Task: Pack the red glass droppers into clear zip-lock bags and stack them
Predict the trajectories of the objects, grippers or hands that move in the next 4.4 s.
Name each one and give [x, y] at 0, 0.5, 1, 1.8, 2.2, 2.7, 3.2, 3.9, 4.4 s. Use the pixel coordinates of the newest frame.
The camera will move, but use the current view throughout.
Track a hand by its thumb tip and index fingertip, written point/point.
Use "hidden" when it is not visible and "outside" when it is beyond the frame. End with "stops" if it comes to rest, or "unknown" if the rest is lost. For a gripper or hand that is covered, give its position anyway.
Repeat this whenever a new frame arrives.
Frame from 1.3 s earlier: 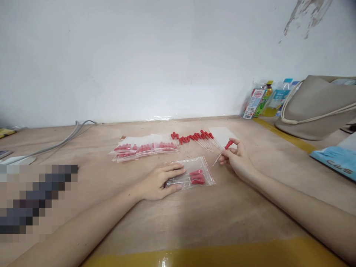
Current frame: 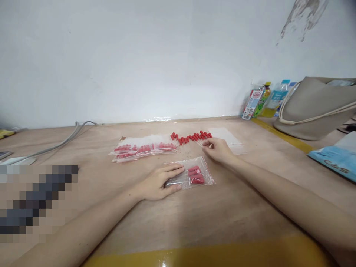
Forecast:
clear zip-lock bag: [190, 173] [190, 174] [190, 175] [190, 175] [191, 175] [192, 176] [202, 132] [168, 145] [175, 144]
red-bulb glass dropper: hidden hidden [221, 152] [189, 170] [189, 169] hidden hidden hidden hidden
right hand: [204, 148]/[202, 148] [196, 141]/[195, 138] [218, 152]/[228, 144] [200, 163]/[198, 163] [200, 162]/[196, 165] [198, 168]/[199, 169] [205, 134]/[205, 133] [178, 147]/[172, 147] [217, 135]/[219, 136]

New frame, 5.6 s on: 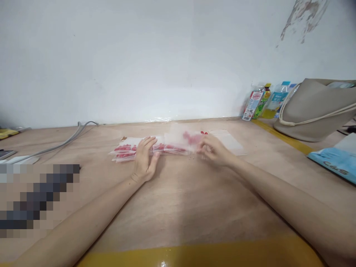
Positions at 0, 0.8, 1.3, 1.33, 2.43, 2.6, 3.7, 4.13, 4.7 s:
clear zip-lock bag: [184, 139] [186, 174] [187, 174] [187, 174] [185, 175] [189, 174] [194, 175] stops
red-bulb glass dropper: hidden hidden [215, 156] [215, 156] [196, 174] [197, 175] [194, 180] stops
red-bulb glass dropper: hidden hidden hidden hidden hidden hidden hidden [217, 153] [198, 174]
left hand: [157, 153]/[157, 141] [182, 184]/[188, 173] [183, 187]/[190, 175] [183, 186]/[190, 175] [183, 186]/[190, 172] [183, 186]/[189, 173] [184, 191]/[194, 178] [185, 192]/[194, 175] [185, 192]/[192, 172]
right hand: [200, 150]/[202, 151] [200, 143]/[198, 139] [214, 153]/[222, 142] [213, 153]/[221, 142] [204, 177]/[206, 172] [206, 174]/[207, 171] [196, 141]/[199, 134] [216, 152]/[222, 141] [205, 173]/[206, 171]

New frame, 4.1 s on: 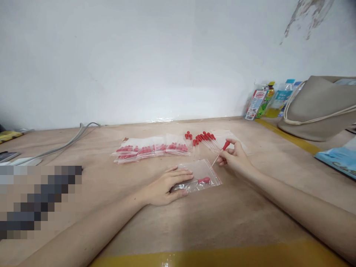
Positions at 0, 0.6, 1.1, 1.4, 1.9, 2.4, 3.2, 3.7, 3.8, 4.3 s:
red-bulb glass dropper: [221, 154] [201, 175] [197, 177] [197, 177] [197, 177] [197, 177] [197, 177] hidden hidden hidden
red-bulb glass dropper: hidden hidden hidden hidden [226, 150] [207, 167] [195, 174] hidden hidden hidden
left hand: [188, 193]/[197, 176] [188, 194]/[196, 173] [186, 185]/[197, 174] [186, 188]/[197, 176] unknown
right hand: [219, 152]/[225, 141] [209, 174]/[210, 172] [209, 154]/[210, 154] [198, 148]/[199, 142] [222, 148]/[232, 135] [210, 167]/[213, 165] [207, 161]/[209, 163] [193, 147]/[195, 142] [197, 147]/[199, 141] [222, 148]/[228, 141]

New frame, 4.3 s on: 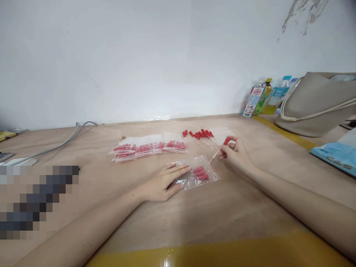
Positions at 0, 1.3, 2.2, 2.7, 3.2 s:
red-bulb glass dropper: [220, 150] [190, 170] hidden hidden hidden
red-bulb glass dropper: hidden hidden [214, 151] [189, 166] [189, 166]
right hand: [219, 146]/[225, 138] [196, 140]/[196, 137] [212, 150]/[219, 140] [207, 160]/[207, 157] [207, 162]/[207, 159]

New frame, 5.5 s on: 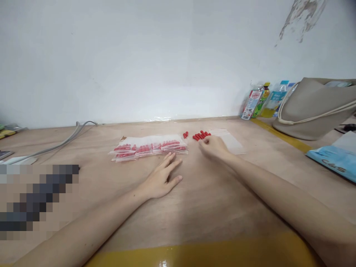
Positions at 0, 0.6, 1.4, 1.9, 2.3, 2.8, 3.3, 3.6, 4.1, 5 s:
clear zip-lock bag: hidden hidden [188, 164] [198, 189] [188, 181] [182, 175] [182, 174] [182, 174] [182, 174] [188, 172]
red-bulb glass dropper: hidden hidden hidden hidden hidden [215, 155] [213, 158] [211, 158] [212, 159] [197, 170]
left hand: [181, 178]/[183, 161] [181, 177]/[182, 161] [183, 182]/[189, 176] [185, 195]/[200, 190] [191, 193]/[186, 178] [187, 188]/[191, 174] [187, 186]/[190, 174] [187, 186]/[190, 173] [187, 186]/[190, 173] [177, 175]/[184, 166]
right hand: [200, 142]/[203, 147] [223, 136]/[224, 139] [197, 151]/[194, 151] [186, 140]/[187, 141] [191, 144]/[193, 143] [211, 158]/[216, 141] [212, 152]/[219, 147] [210, 153]/[216, 147] [211, 153]/[219, 149] [201, 172]/[201, 170]

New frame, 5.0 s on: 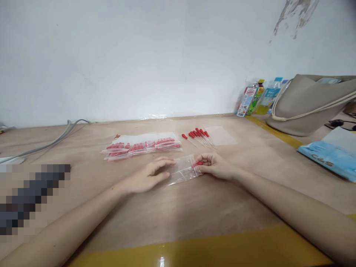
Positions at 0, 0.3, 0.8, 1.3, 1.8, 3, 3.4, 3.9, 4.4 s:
red-bulb glass dropper: [190, 168] [188, 170] [187, 176] stops
red-bulb glass dropper: [190, 142] [190, 142] [190, 142] [188, 138] [210, 153] [197, 169] [186, 173] stops
left hand: [171, 173]/[178, 164] [174, 184]/[181, 168] [174, 184]/[177, 173] [173, 182]/[172, 178] [173, 182]/[174, 175] [173, 182]/[179, 164] [174, 181]/[180, 164] [174, 182]/[181, 168] [174, 182]/[181, 170]
right hand: [194, 170]/[195, 168] [196, 169]/[193, 168] [201, 155]/[201, 155] [188, 138]/[188, 133] [213, 148]/[220, 141] [204, 166]/[203, 165] [197, 169]/[202, 173] [202, 157]/[204, 151] [194, 139]/[195, 140]

